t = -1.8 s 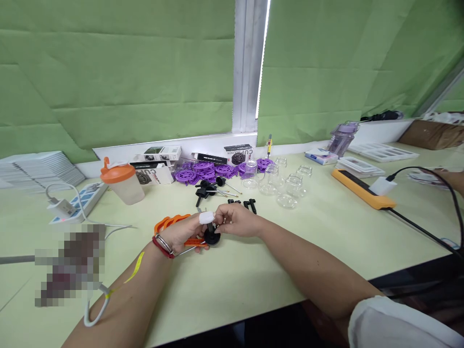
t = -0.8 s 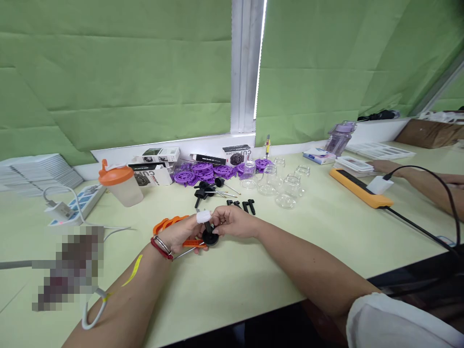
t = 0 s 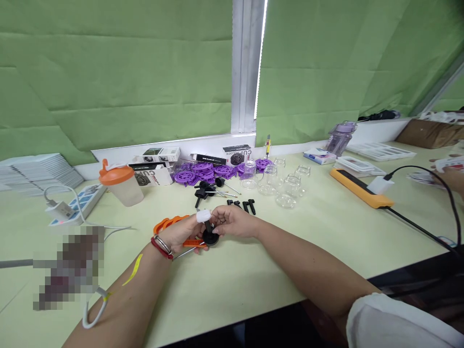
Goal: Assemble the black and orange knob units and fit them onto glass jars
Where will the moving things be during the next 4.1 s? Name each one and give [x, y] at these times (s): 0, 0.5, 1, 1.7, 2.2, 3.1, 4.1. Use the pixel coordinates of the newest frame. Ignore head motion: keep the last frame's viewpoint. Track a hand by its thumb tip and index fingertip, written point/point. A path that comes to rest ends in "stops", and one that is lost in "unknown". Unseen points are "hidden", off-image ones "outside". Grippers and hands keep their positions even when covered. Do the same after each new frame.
black knob unit with orange lever: [210, 235] [210, 235] [209, 235] [214, 226] [204, 202] [202, 206] [158, 203]
left hand: [211, 212]/[220, 227] [212, 212]/[220, 229] [209, 207]/[219, 229] [217, 215]/[221, 221] [208, 207]/[201, 188] [204, 199]/[202, 206] [159, 204]/[154, 196]
right hand: [213, 236]/[213, 225] [211, 235]/[212, 229] [212, 232]/[211, 229] [216, 219]/[217, 214] [220, 204]/[217, 218] [218, 213]/[214, 217] [215, 216]/[210, 206]

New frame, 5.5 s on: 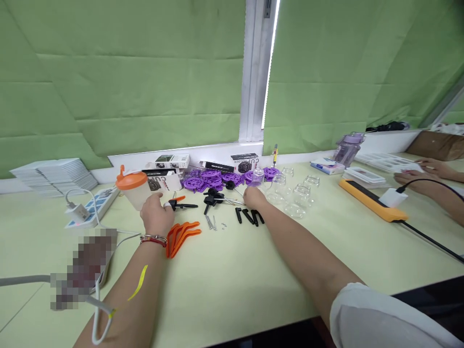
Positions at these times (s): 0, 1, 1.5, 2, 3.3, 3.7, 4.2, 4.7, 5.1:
black knob body with metal rod: [231, 186] [171, 209] [181, 211] [212, 220] [224, 226] [224, 228] [199, 208] [202, 212] [201, 212]
orange plastic lever: [183, 238] [183, 238] [225, 229] [249, 215] [231, 222] [217, 211] [202, 200] [207, 204] [207, 203]
left hand: [168, 203]/[164, 194] [176, 195]/[172, 202] [187, 197]/[184, 203] [219, 209]/[215, 216] [238, 236]/[230, 224] [226, 215]/[227, 221] [194, 197]/[200, 207] [199, 200]/[202, 208] [199, 200]/[201, 208]
right hand: [246, 199]/[245, 199] [198, 235]/[200, 235] [224, 214]/[231, 211] [239, 197]/[236, 204] [227, 220]/[223, 220] [229, 222]/[216, 222] [228, 222]/[222, 221] [223, 237]/[209, 231] [225, 240]/[217, 243]

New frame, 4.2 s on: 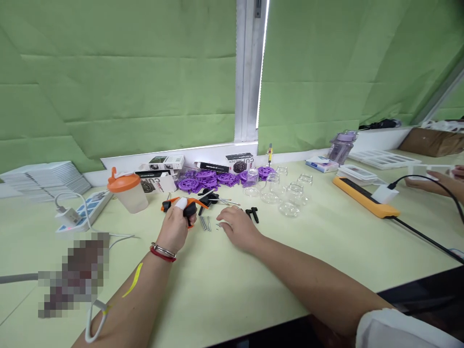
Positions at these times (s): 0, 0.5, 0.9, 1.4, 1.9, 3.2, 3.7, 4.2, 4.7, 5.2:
black knob body with metal rod: [190, 210] [194, 213] [193, 213] [194, 213] [195, 213] [218, 234] [208, 219] [200, 211] stops
orange plastic lever: [194, 201] [200, 205] [200, 204] [200, 204] [201, 205] [217, 225] [209, 208] [202, 202] stops
black plastic nozzle tube: [255, 215] [255, 215] [255, 215] [255, 215] [255, 215] [255, 215] [255, 215] [255, 214] [236, 206] [220, 224]
left hand: [187, 198]/[192, 208] [192, 201]/[195, 209] [192, 201]/[194, 209] [191, 201]/[195, 209] [193, 201]/[197, 209] [216, 216]/[222, 229] [205, 208]/[211, 209] [194, 206]/[201, 203] stops
right hand: [222, 222]/[216, 221] [218, 237]/[204, 232] [219, 241]/[212, 244] [215, 254]/[215, 261] [207, 272]/[210, 279] [220, 223]/[214, 225] [222, 220]/[220, 212] [254, 212]/[258, 209] [236, 211]/[240, 214] [218, 233]/[219, 225]

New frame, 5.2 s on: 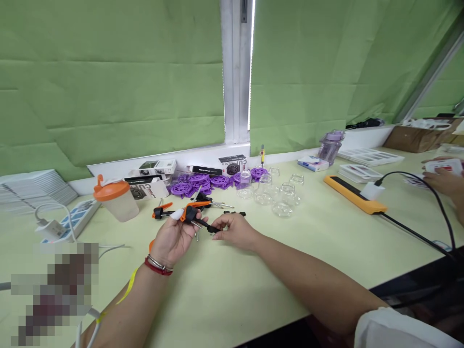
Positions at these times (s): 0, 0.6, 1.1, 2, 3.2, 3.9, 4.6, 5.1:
black knob body with metal rod: [191, 215] [194, 216] [195, 219] [192, 221] [197, 218] [204, 210] stops
black plastic nozzle tube: [213, 229] [215, 230] [219, 227] [218, 229] [219, 227] [212, 227] [215, 242] [216, 244]
left hand: [184, 210]/[192, 207] [189, 210]/[198, 204] [195, 215]/[195, 207] [206, 227]/[198, 209] [203, 222]/[194, 205] [219, 236]/[201, 196] [219, 250]/[203, 198] [221, 251]/[204, 198]

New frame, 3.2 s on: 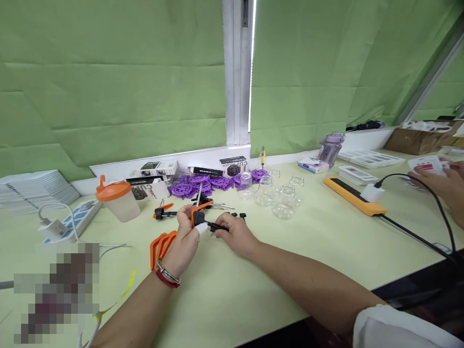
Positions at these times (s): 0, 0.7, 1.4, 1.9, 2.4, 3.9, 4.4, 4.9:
black knob body with metal rod: [198, 218] [204, 211] [204, 211] [205, 213] [204, 214] [205, 219] [200, 232] [201, 242]
orange plastic lever: [199, 208] [199, 210] [201, 207] hidden hidden [203, 215] [184, 249] [184, 255]
black plastic nozzle tube: [219, 227] [213, 227] [215, 242] [216, 244] [216, 243] [214, 242] hidden hidden
left hand: [204, 222]/[194, 205] [219, 236]/[202, 197] [219, 251]/[203, 198] [221, 251]/[205, 199] [223, 254]/[203, 200] [218, 247]/[207, 206] [199, 225]/[202, 216] [200, 229]/[208, 225]
right hand: [216, 233]/[215, 229] [210, 237]/[212, 228] [208, 241]/[212, 234] [208, 239]/[212, 232] [209, 238]/[212, 232] [212, 227]/[210, 233] [215, 233]/[212, 234] [216, 240]/[214, 242]

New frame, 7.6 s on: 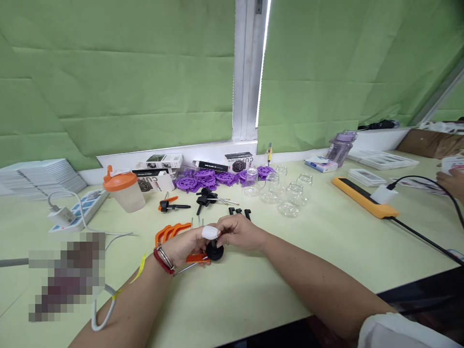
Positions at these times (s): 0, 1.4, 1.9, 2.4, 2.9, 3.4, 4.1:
left hand: [217, 235]/[220, 240] [218, 233]/[221, 240] [217, 231]/[218, 241] [218, 230]/[219, 241] [217, 231]/[214, 242] [217, 231]/[212, 242] [216, 227]/[203, 245]

